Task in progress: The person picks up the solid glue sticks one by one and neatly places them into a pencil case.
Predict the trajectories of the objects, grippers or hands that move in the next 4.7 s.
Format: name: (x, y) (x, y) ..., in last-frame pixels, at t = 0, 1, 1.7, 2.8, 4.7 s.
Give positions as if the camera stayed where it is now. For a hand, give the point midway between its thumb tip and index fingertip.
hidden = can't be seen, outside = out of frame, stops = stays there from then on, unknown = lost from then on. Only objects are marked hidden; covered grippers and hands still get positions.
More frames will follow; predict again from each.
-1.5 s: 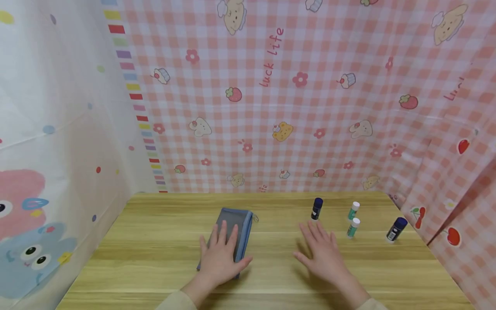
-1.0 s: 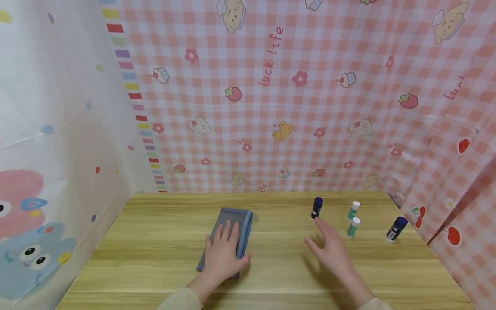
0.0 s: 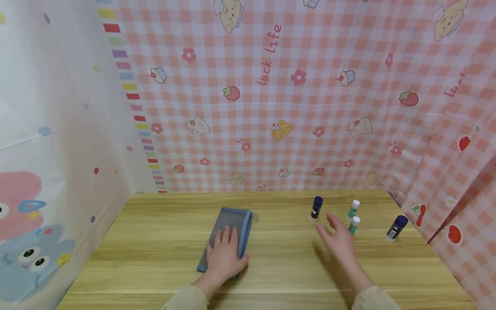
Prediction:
dark blue glue stick: (316, 208) (316, 208) (316, 208) (317, 208) (277, 224)
left hand: (241, 237) (235, 230) (233, 229) unknown
right hand: (319, 216) (318, 208) (317, 204) (314, 202) (276, 213)

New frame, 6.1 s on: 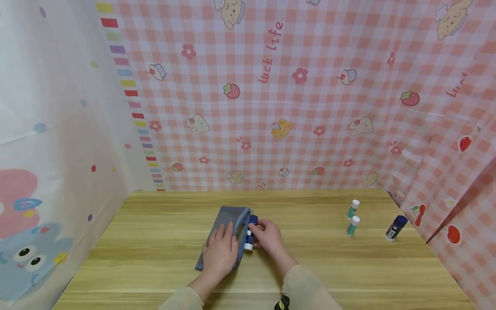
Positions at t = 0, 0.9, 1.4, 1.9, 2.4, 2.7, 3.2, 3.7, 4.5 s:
dark blue glue stick: (251, 232) (247, 233) (241, 231) hidden hidden hidden hidden hidden hidden
right hand: (250, 221) (247, 222) (247, 222) (259, 222) (273, 222) (284, 220) (308, 220) (326, 224) (360, 226)

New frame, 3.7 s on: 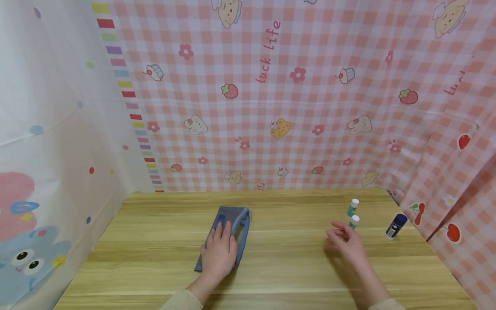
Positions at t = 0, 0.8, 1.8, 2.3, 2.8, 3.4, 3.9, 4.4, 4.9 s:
right hand: (326, 224) (360, 225) (393, 221) (400, 220) (396, 220) (393, 220) (391, 221) stops

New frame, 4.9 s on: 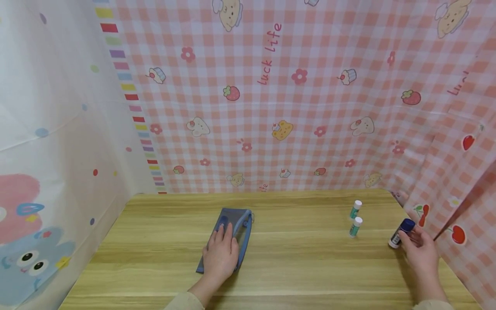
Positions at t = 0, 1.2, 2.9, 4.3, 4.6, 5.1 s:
dark blue glue stick: (401, 233) (388, 227) (336, 225) (292, 232) (283, 232) (273, 234)
right hand: (397, 226) (382, 221) (332, 218) (289, 222) (280, 222) (271, 224)

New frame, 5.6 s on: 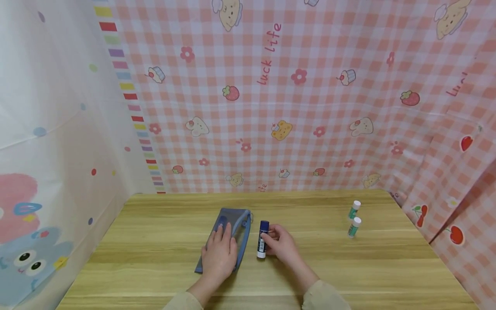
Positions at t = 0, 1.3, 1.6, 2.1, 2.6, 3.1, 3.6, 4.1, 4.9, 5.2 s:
dark blue glue stick: (263, 240) (246, 239) (245, 239) (240, 238) hidden hidden hidden hidden hidden hidden
right hand: (261, 229) (246, 229) (245, 229) (244, 230) (248, 230) (255, 230) (267, 228) (283, 227) (313, 227) (321, 228)

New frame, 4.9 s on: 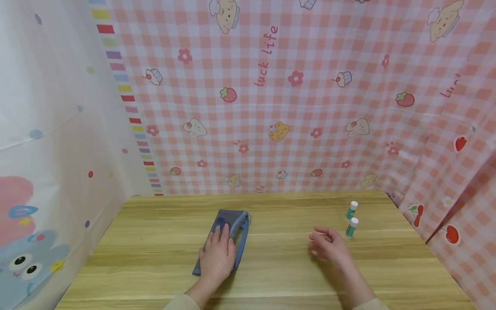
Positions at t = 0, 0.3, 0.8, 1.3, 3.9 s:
right hand: (310, 228) (318, 228) (333, 229) (348, 229) (347, 220)

